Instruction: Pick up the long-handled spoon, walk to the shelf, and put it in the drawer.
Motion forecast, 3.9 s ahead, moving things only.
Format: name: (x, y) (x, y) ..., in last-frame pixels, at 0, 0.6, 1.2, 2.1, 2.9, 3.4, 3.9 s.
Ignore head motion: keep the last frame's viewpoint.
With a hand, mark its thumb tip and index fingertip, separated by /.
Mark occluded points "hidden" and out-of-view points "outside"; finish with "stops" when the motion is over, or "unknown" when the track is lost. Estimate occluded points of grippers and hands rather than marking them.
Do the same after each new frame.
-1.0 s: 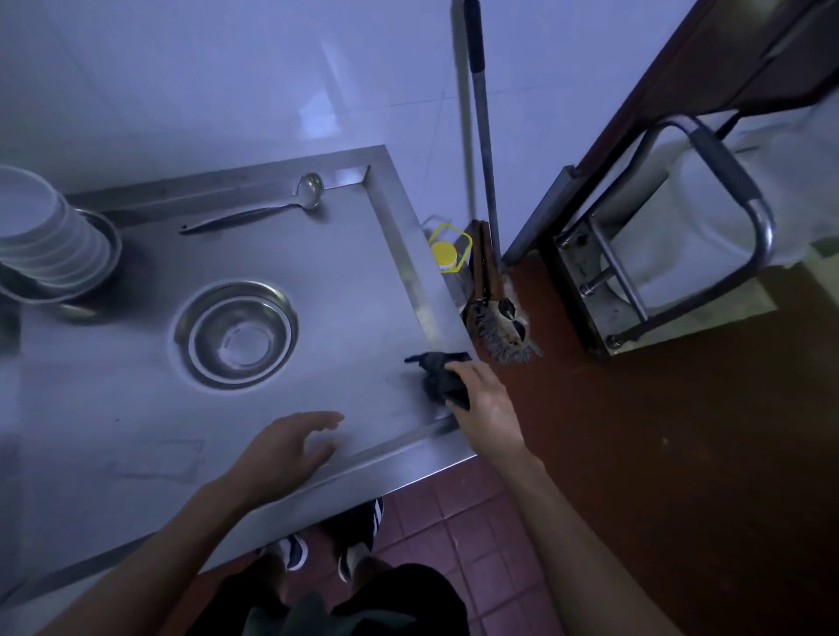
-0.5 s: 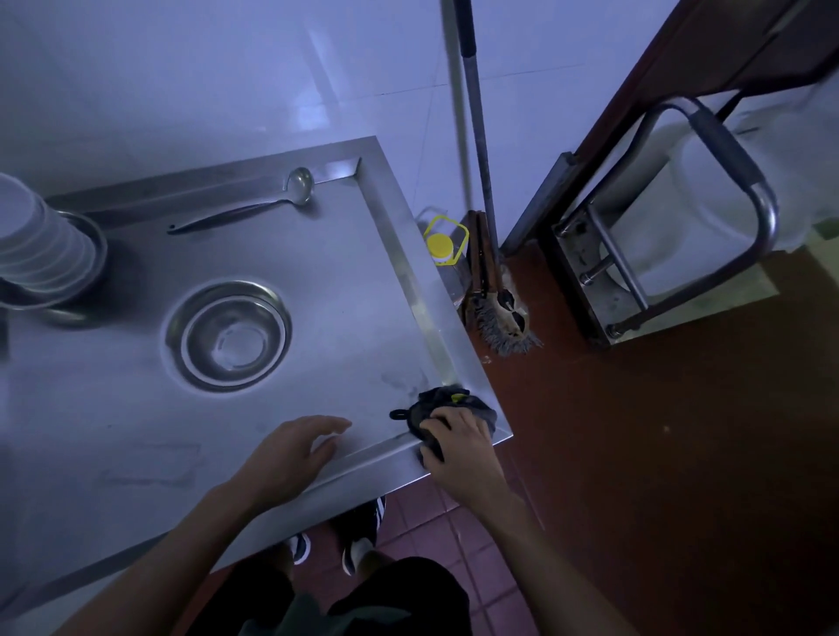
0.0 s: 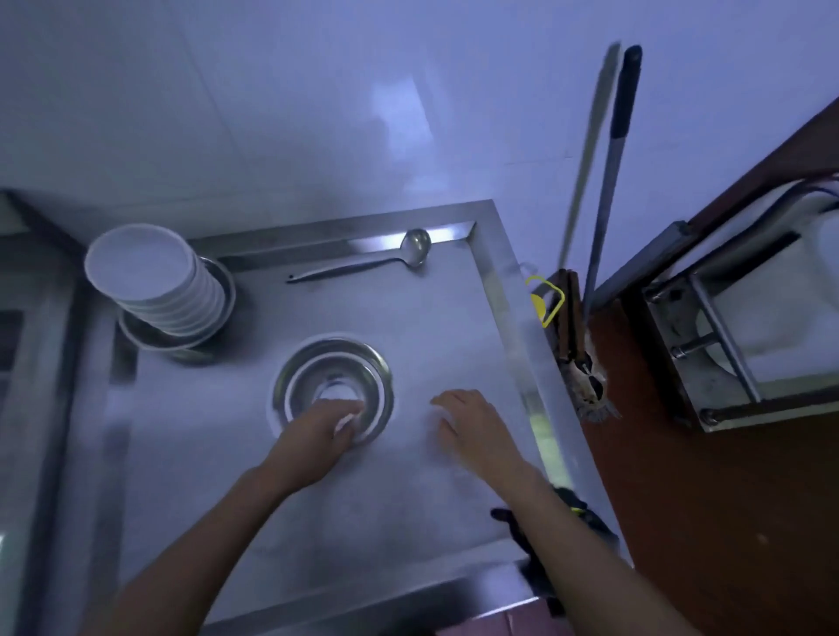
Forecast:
long-handled steel ladle: (367, 264) (360, 261) (371, 265) (386, 310) (316, 474) outside outside
left hand: (350, 425)/(359, 411) (312, 279)/(317, 271) (324, 278)/(329, 273) (382, 385)/(389, 391) (299, 499)/(303, 456) (136, 624)/(141, 620) outside
right hand: (445, 421)/(434, 404) (362, 280)/(363, 274) (355, 269)/(353, 279) (380, 332)/(379, 343) (376, 453)/(373, 470) (183, 604)/(189, 631) outside

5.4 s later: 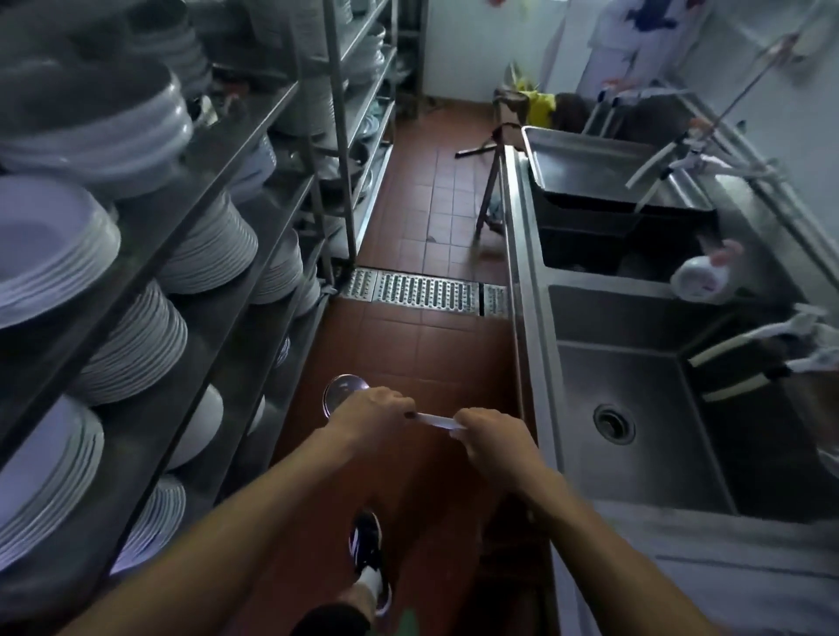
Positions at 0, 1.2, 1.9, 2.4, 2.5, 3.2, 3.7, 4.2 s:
long-handled steel ladle: (413, 416) (432, 146) (315, 59) (256, 76) (254, 84) (242, 105) (241, 117) (243, 117)
left hand: (407, 412)/(411, 409) (432, 146)/(435, 151) (320, 58)/(320, 61) (256, 81)/(257, 76) (253, 88)/(253, 84) (245, 108)/(243, 109) (245, 117)/(241, 118) (246, 115)/(238, 120)
right hand: (456, 430)/(461, 437) (457, 148)/(456, 150) (337, 51)/(338, 55) (274, 67)/(272, 72) (268, 72)/(264, 76) (253, 100)/(252, 104) (252, 113)/(251, 120) (256, 107)/(252, 111)

